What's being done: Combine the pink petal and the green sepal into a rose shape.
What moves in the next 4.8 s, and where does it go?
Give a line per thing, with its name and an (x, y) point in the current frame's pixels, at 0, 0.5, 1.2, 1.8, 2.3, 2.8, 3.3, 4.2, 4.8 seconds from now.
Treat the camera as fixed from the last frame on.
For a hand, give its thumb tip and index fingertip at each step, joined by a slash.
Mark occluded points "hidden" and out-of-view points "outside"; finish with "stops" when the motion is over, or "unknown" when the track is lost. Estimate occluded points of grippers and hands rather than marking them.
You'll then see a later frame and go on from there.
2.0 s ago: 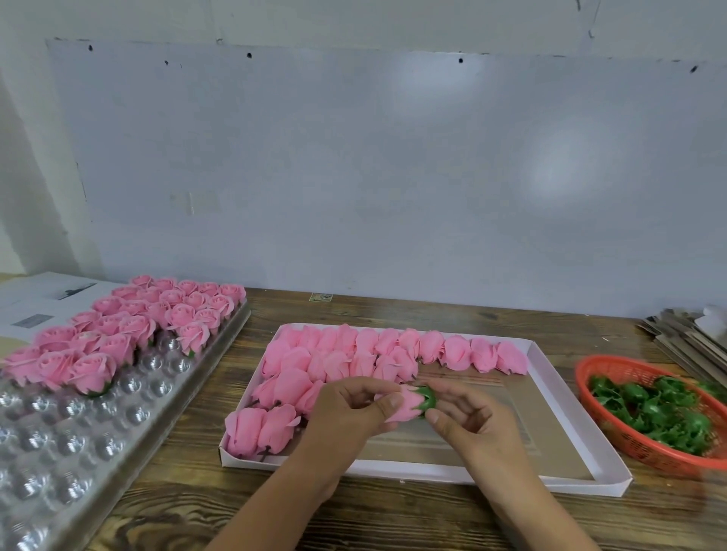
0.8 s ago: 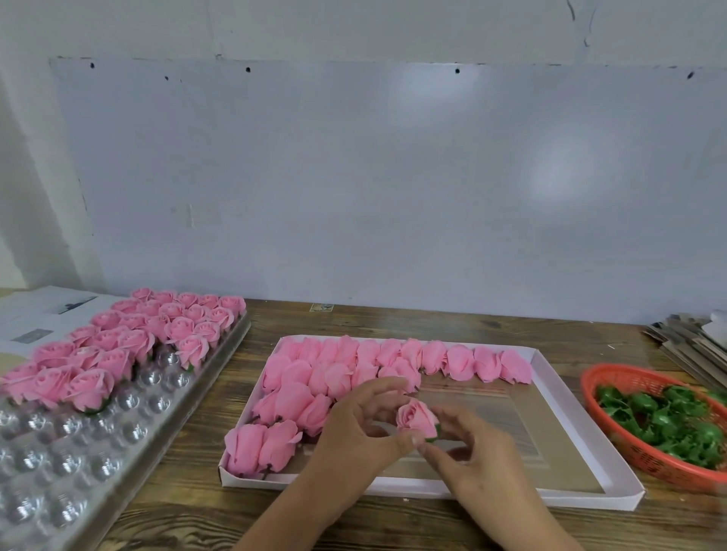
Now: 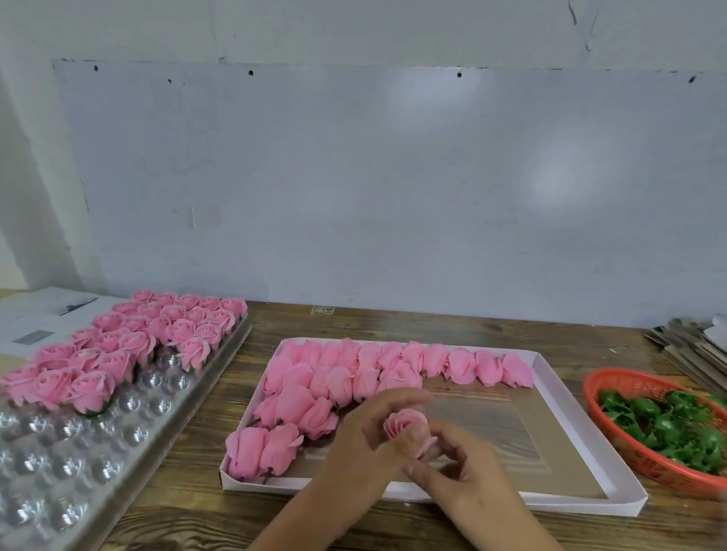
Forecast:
pink rose with green sepal: (408, 429) (412, 431) (417, 435) (427, 430) (410, 441) (403, 427) (408, 430) (413, 449) (412, 426)
left hand: (435, 422)/(432, 399) (448, 463)/(430, 393) (447, 476)/(444, 414) (444, 442)/(450, 405) (442, 432)/(440, 410) (438, 444)/(435, 405) (448, 452)/(436, 391) (427, 416)/(437, 412) (445, 468)/(439, 394)
right hand: (402, 468)/(395, 432) (408, 465)/(396, 426) (409, 462)/(393, 430) (410, 459)/(397, 436) (394, 477)/(410, 446) (407, 470)/(391, 433) (404, 468)/(395, 430) (399, 473)/(397, 437) (416, 469)/(407, 420)

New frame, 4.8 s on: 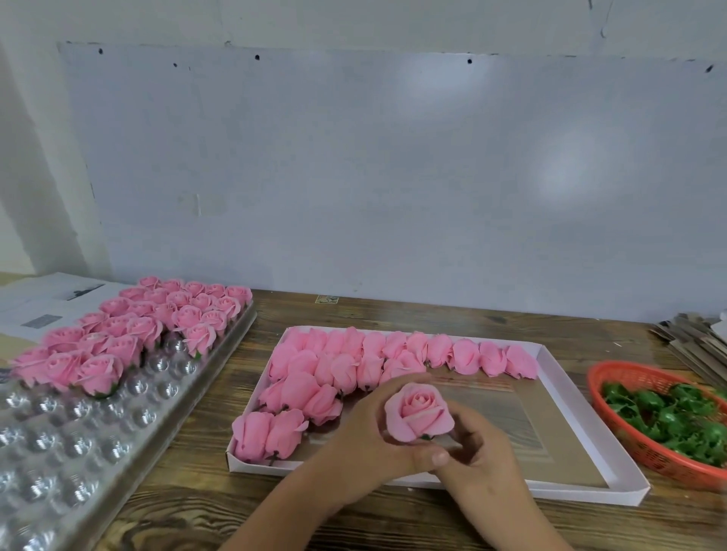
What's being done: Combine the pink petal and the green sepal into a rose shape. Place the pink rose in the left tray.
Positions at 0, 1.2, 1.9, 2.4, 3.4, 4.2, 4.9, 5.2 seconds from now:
pink rose with green sepal: (417, 412) (163, 316) (178, 323) (170, 329) hidden hidden (173, 337) (173, 337)
left hand: (449, 454)/(444, 382) (186, 328)/(168, 316) (183, 340)/(163, 326) (177, 347)/(166, 334) (171, 347)/(165, 351) (169, 346)/(168, 351) (419, 473)/(409, 462) (418, 473)/(411, 461)
right hand: (420, 455)/(412, 407) (426, 439)/(427, 397) (434, 439)/(430, 397) (436, 438)/(428, 397) (437, 438)/(427, 401) (438, 436)/(427, 401) (440, 431)/(432, 406) (432, 382)/(438, 376)

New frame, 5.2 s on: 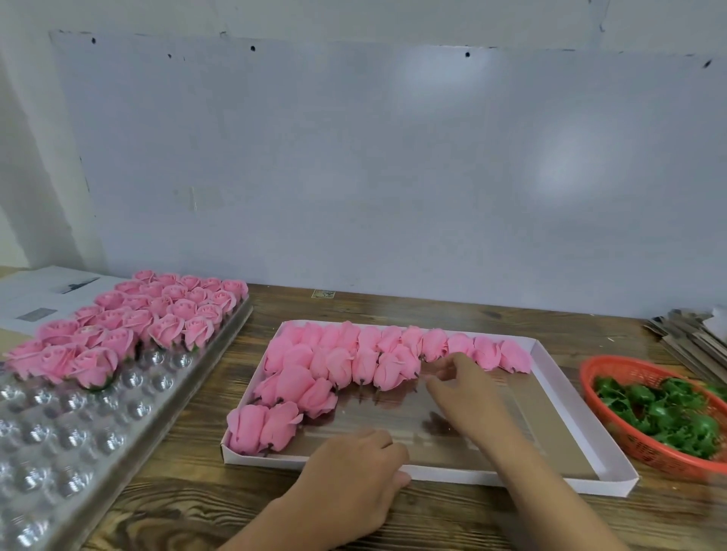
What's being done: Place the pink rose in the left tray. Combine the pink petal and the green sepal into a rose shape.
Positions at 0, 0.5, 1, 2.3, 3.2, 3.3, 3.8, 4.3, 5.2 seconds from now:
pink petal bud: (408, 361) (409, 357) (422, 368) (394, 391) (395, 400) (392, 397) (398, 402) (387, 391) (414, 402)
left hand: (411, 465)/(404, 453) (411, 493)/(399, 489) (417, 403)/(418, 402) (440, 399)/(422, 399) (447, 402)/(443, 403) (443, 399)/(436, 401) (446, 408)/(444, 416) (432, 389)/(432, 390) (422, 406)/(420, 381)
right hand: (426, 375)/(433, 370) (404, 363)/(414, 358) (429, 381)/(424, 373) (406, 404)/(371, 393) (406, 394)/(372, 433) (408, 391)/(365, 403) (406, 394)/(374, 431) (403, 397)/(371, 387) (425, 395)/(413, 379)

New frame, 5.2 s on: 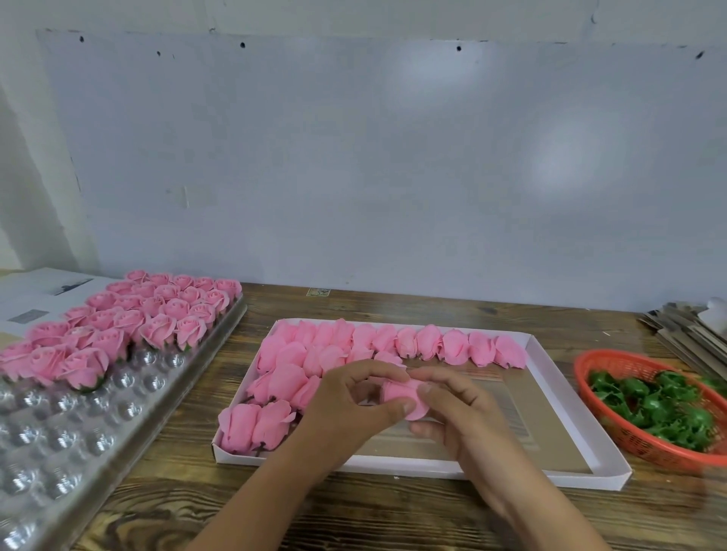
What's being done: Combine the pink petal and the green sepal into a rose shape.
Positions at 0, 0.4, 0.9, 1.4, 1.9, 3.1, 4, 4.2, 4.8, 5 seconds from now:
pink petal bud: (404, 398) (413, 396) (408, 390) (407, 390) (405, 389) (406, 387) (416, 401) (416, 403) (427, 410) (421, 404)
green sepal: hidden hidden hidden hidden hidden (526, 361) (477, 397) (476, 403) (459, 402) (457, 402)
left hand: (413, 403)/(411, 377) (410, 405)/(414, 378) (405, 397)/(407, 373) (405, 397)/(406, 370) (404, 397)/(404, 373) (403, 393)/(401, 369) (414, 408)/(415, 385) (414, 408)/(414, 384) (427, 414)/(427, 392) (420, 409)/(421, 389)
right hand: (417, 391)/(405, 375) (427, 380)/(406, 381) (548, 356)/(534, 344) (618, 402)/(631, 418) (618, 377)/(636, 411) (503, 373)/(507, 353) (473, 403)/(454, 382) (475, 408)/(456, 396) (450, 405)/(440, 425) (442, 410)/(418, 390)

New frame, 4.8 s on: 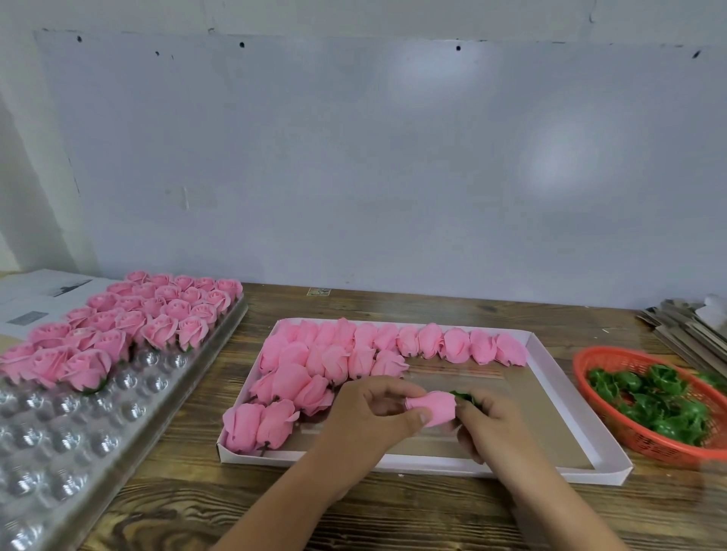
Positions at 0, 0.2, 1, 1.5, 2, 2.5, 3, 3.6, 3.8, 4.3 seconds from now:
pink petal bud: (432, 408) (425, 402) (422, 398) (421, 399) (415, 394) (415, 398) (417, 405) (416, 392) (424, 402) (415, 413)
green sepal: (462, 400) (460, 400) (462, 406) (448, 398) (438, 391) (438, 396) (437, 401) (431, 414) hidden hidden
left hand: (432, 412)/(431, 390) (424, 407)/(425, 388) (422, 404)/(420, 382) (421, 402)/(419, 382) (419, 396)/(415, 373) (420, 397)/(418, 378) (427, 405)/(426, 390) (427, 411)/(414, 358) (432, 419)/(423, 368) (440, 419)/(441, 397)
right hand: (453, 403)/(444, 422) (446, 407)/(422, 388) (463, 392)/(429, 377) (452, 396)/(423, 380) (444, 405)/(430, 370) (442, 412)/(430, 381) (436, 425)/(428, 388) (413, 429)/(411, 393) (409, 436)/(403, 406) (404, 449)/(403, 417)

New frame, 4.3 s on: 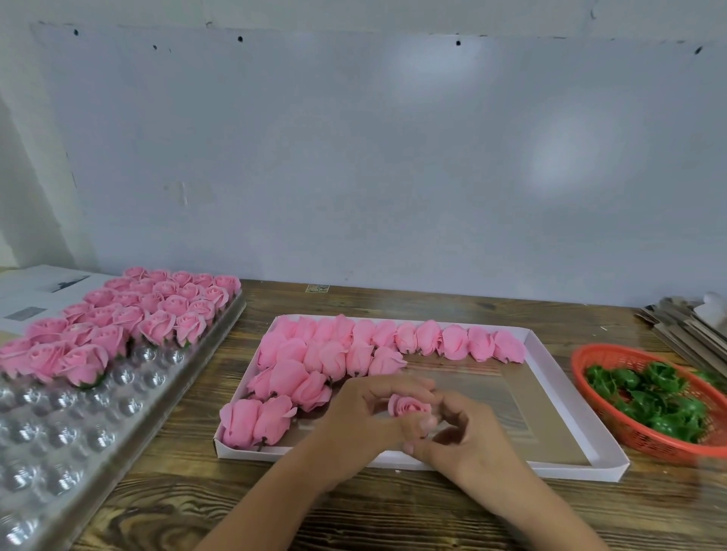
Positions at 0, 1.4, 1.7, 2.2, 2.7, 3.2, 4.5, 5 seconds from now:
pink petal bud: (411, 409) (426, 406) (416, 397) (416, 414) (418, 402) (427, 405) (416, 390) (376, 360)
left hand: (436, 414)/(438, 392) (441, 417)/(442, 380) (430, 412)/(431, 375) (432, 402)/(437, 395) (443, 418)/(438, 369) (457, 424)/(447, 360) (432, 413)/(432, 374) (386, 376)/(378, 361)
right hand: (400, 445)/(400, 412) (412, 427)/(413, 402) (406, 430)/(403, 418) (400, 443)/(400, 403) (406, 436)/(407, 396) (408, 434)/(428, 409) (405, 420)/(414, 398) (413, 417)/(422, 389)

